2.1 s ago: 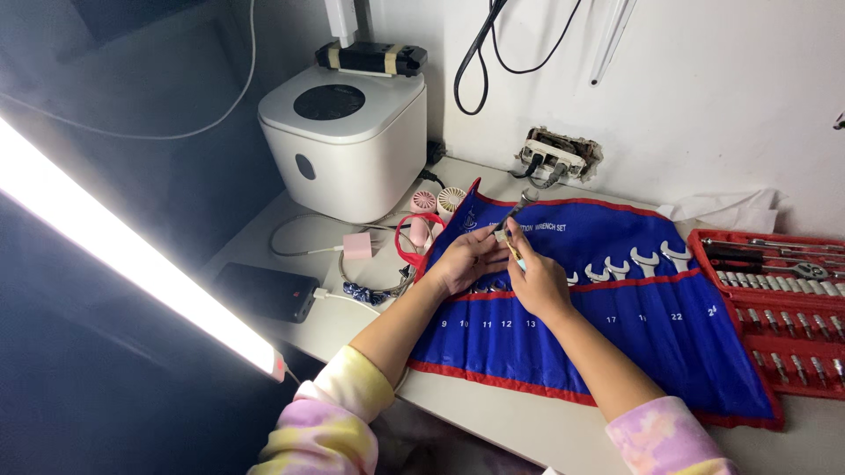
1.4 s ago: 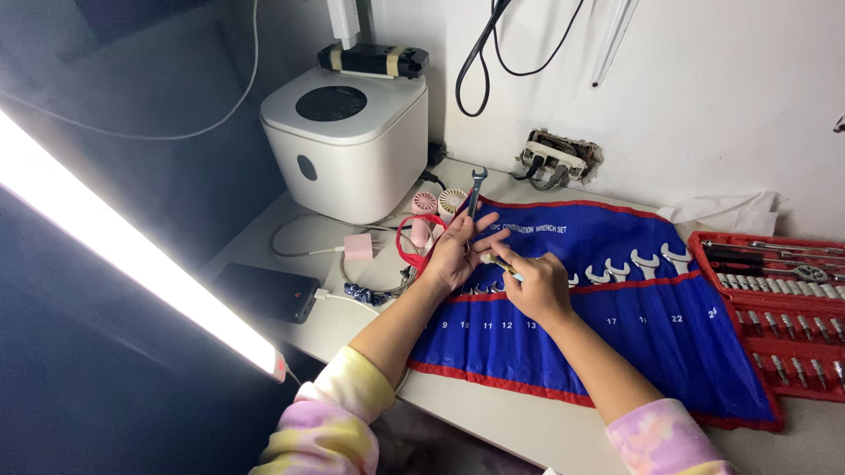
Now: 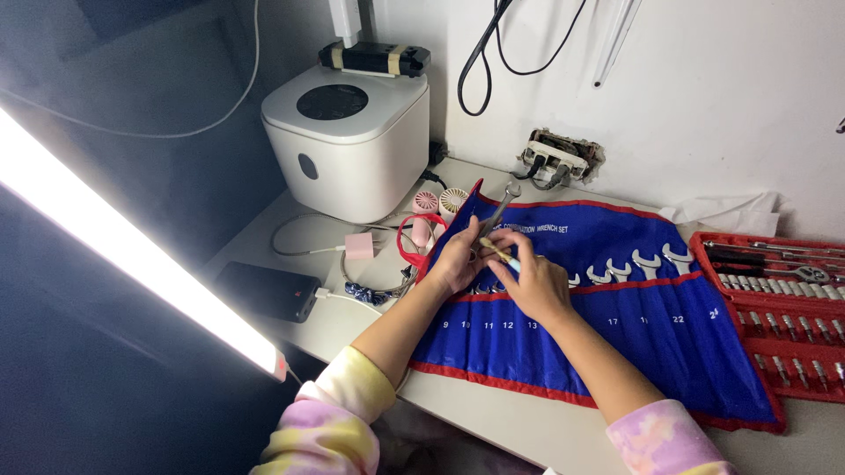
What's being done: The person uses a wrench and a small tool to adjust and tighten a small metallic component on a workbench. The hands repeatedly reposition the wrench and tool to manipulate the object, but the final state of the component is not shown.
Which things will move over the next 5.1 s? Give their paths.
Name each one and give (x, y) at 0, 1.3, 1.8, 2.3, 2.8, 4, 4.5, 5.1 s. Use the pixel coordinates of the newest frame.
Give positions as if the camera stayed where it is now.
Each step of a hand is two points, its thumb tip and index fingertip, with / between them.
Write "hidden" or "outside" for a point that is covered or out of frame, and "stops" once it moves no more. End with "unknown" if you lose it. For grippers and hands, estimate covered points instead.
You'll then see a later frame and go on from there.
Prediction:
small brush with light blue handle: (506, 257) (502, 255) (493, 263) (489, 270) (493, 265) (500, 259) (507, 253) (505, 254)
left hand: (473, 215)/(501, 225) (453, 210)/(500, 218) (453, 211)/(495, 216) (453, 211)/(497, 218) (454, 212)/(498, 217) (467, 215)/(500, 216) stops
right hand: (493, 264)/(506, 237) (498, 260)/(503, 247) (489, 269)/(492, 259) (485, 274)/(488, 265) (489, 268)/(491, 259) (497, 260)/(500, 250) (504, 254)/(507, 242) (503, 256)/(505, 245)

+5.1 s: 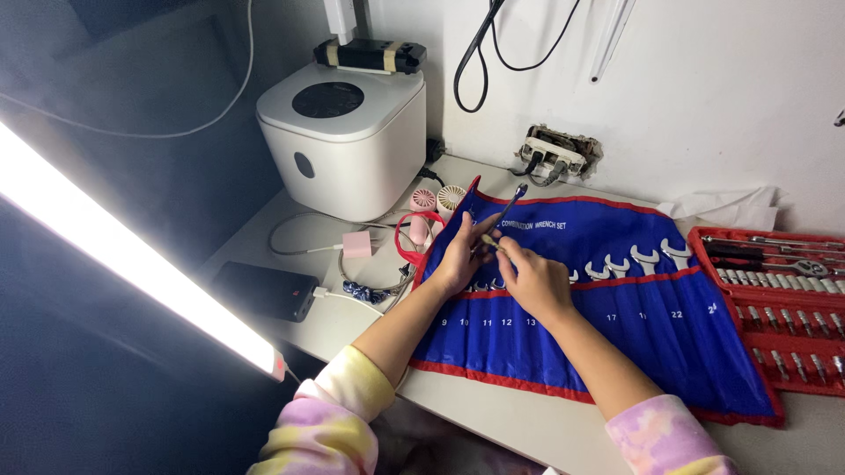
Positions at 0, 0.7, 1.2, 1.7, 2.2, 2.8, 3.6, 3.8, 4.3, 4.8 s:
silver combination wrench: (499, 218) (494, 215) (497, 216) (494, 220) (488, 216) (471, 216) (487, 215) (482, 211) (485, 210) (480, 205)
left hand: (466, 213)/(498, 216) (454, 211)/(495, 216) (471, 219)/(499, 221) (477, 224)/(501, 222) (474, 220)/(498, 217) (453, 205)/(481, 213) (454, 208)/(495, 212) (452, 204)/(493, 207) (454, 204)/(495, 205) (474, 217)/(485, 199)
right hand: (501, 253)/(503, 242) (488, 266)/(489, 256) (498, 256)/(501, 244) (500, 253)/(502, 244) (493, 260)/(495, 251) stops

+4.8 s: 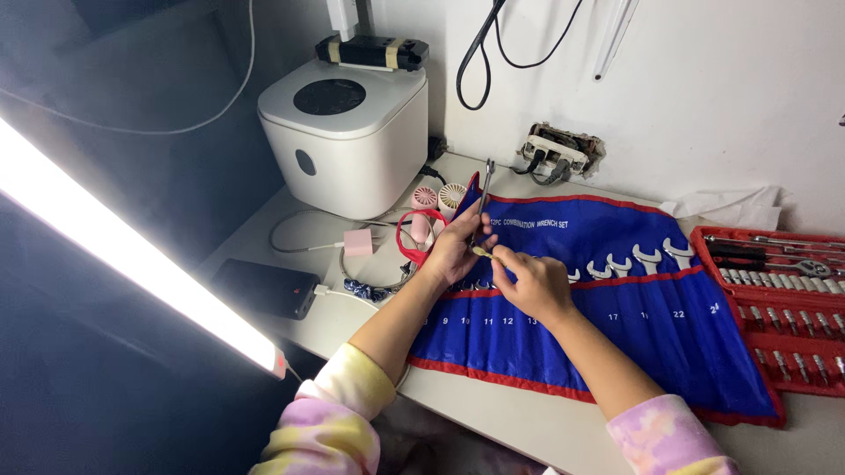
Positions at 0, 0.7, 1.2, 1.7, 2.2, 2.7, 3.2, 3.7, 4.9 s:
silver combination wrench: (482, 203) (480, 199) (492, 211) (503, 222) (505, 226) stops
small brush with light blue handle: (496, 260) (493, 260) (502, 251) (518, 238) (539, 235) (550, 232) stops
left hand: (476, 215)/(487, 198) (479, 219)/(480, 194) (470, 210)/(493, 207) (477, 210)/(504, 214) (500, 238)/(507, 224) (499, 241)/(504, 227) (499, 239)/(505, 226) (497, 238)/(503, 224) (500, 245)/(505, 231)
right hand: (495, 261)/(498, 252) (491, 262)/(494, 257) (501, 254)/(504, 249) (517, 240)/(521, 235) (533, 235)/(540, 228) (545, 231)/(553, 225) stops

